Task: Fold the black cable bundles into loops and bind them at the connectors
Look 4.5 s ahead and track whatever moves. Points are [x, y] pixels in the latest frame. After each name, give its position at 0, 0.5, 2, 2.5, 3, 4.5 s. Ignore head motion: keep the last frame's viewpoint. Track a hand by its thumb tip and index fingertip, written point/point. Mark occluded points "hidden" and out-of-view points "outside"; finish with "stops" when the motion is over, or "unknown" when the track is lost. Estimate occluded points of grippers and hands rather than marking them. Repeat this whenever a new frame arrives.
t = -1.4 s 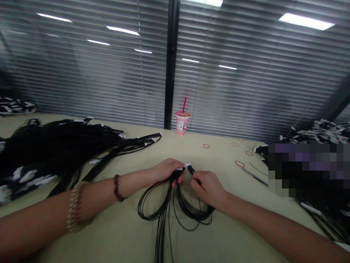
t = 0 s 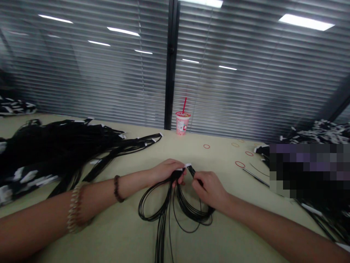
left hand: [186, 165]/[186, 175] [186, 165]/[187, 175] [186, 165]/[187, 175] [186, 165]/[187, 175] [188, 167]/[188, 178] [183, 159]/[188, 166]
right hand: [194, 180]/[194, 186] [194, 182]/[196, 188] [195, 181]/[198, 187] [197, 178]/[199, 185] [193, 177]/[195, 183] [189, 191]/[192, 192]

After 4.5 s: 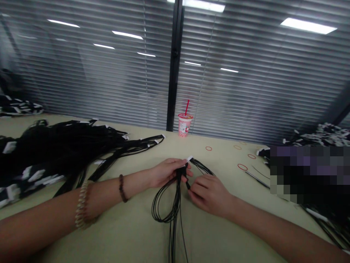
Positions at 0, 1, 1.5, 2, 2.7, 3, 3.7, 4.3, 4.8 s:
black cable bundle with white connectors: [180, 176] [186, 178] [188, 179] [183, 180] [180, 179] [179, 178] [177, 180] [178, 181] [179, 182]
left hand: [186, 161]/[190, 168] [188, 163]/[193, 169] [190, 166]/[194, 173] [190, 165]/[192, 175] [188, 162]/[190, 175] [188, 163]/[190, 173] [188, 166]/[188, 176] [189, 165]/[189, 177] [191, 167]/[190, 179]
right hand: [192, 193]/[194, 195] [191, 181]/[190, 188] [193, 181]/[192, 187] [199, 186]/[192, 180] [251, 122]/[242, 122] [215, 149]/[212, 148] [194, 183]/[196, 189] [194, 182]/[196, 189] [194, 181]/[196, 186]

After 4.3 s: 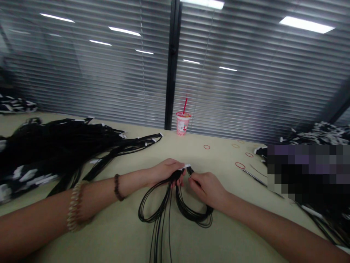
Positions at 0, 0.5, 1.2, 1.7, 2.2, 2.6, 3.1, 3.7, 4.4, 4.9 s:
black cable bundle with white connectors: [175, 179] [176, 181] [178, 177] [177, 175] [183, 175] [183, 179] [182, 179] [178, 178] stops
left hand: [186, 164]/[186, 175] [188, 165]/[187, 178] [186, 161]/[188, 171] [184, 158]/[188, 167] [185, 162]/[190, 169] [190, 166]/[194, 177] [188, 165]/[190, 178] [188, 162]/[188, 175] stops
right hand: [191, 181]/[193, 187] [191, 179]/[193, 184] [194, 175]/[199, 173] [190, 193]/[195, 194] [187, 177]/[190, 189] [188, 183]/[190, 187] [191, 186]/[190, 192] [227, 140]/[222, 143] [203, 156]/[203, 162] [193, 179]/[194, 184]

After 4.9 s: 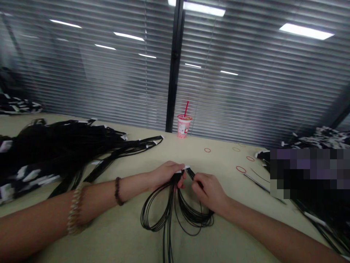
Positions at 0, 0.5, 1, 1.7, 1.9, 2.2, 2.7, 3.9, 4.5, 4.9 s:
left hand: [187, 164]/[186, 177] [187, 164]/[187, 177] [190, 168]/[187, 185] [186, 160]/[188, 173] [185, 160]/[187, 172] [185, 159]/[187, 172] [184, 159]/[188, 173] [187, 163]/[187, 177] stops
right hand: [194, 182]/[195, 188] [195, 183]/[196, 188] [190, 181]/[191, 183] [199, 176]/[202, 174] [192, 190]/[193, 187] [189, 195]/[192, 196] [186, 195]/[189, 202] [245, 126]/[238, 122] [195, 184]/[197, 189] [194, 185]/[196, 189]

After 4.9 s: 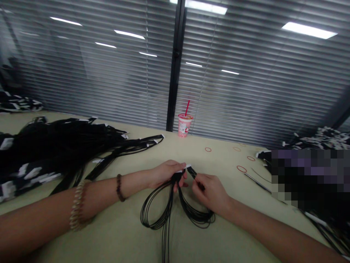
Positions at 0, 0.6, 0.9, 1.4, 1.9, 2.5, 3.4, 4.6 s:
black cable bundle with white connectors: [176, 180] [176, 181] [175, 181] [177, 184] [177, 182] [177, 177] [182, 178] [184, 181]
left hand: [187, 163]/[186, 178] [188, 163]/[187, 178] [188, 164]/[187, 179] [190, 170]/[187, 186] [190, 166]/[189, 181] [186, 160]/[188, 173] [188, 163]/[190, 173] [191, 167]/[192, 178]
right hand: [194, 184]/[196, 188] [195, 185]/[196, 190] [194, 184]/[195, 191] [189, 181]/[189, 183] [191, 181]/[195, 183] [191, 199]/[193, 201] [187, 182]/[190, 194] [190, 186]/[190, 188]

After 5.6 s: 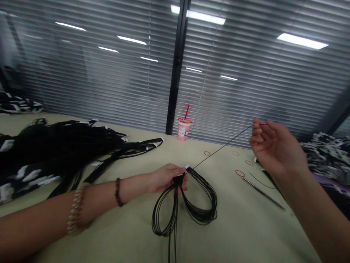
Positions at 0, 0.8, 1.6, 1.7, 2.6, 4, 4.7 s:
right hand: [263, 124]/[260, 122] [190, 182]/[185, 190] [189, 178]/[190, 188] [189, 178]/[192, 187] [190, 180]/[190, 185] [185, 202]/[186, 204] [185, 186]/[186, 198]

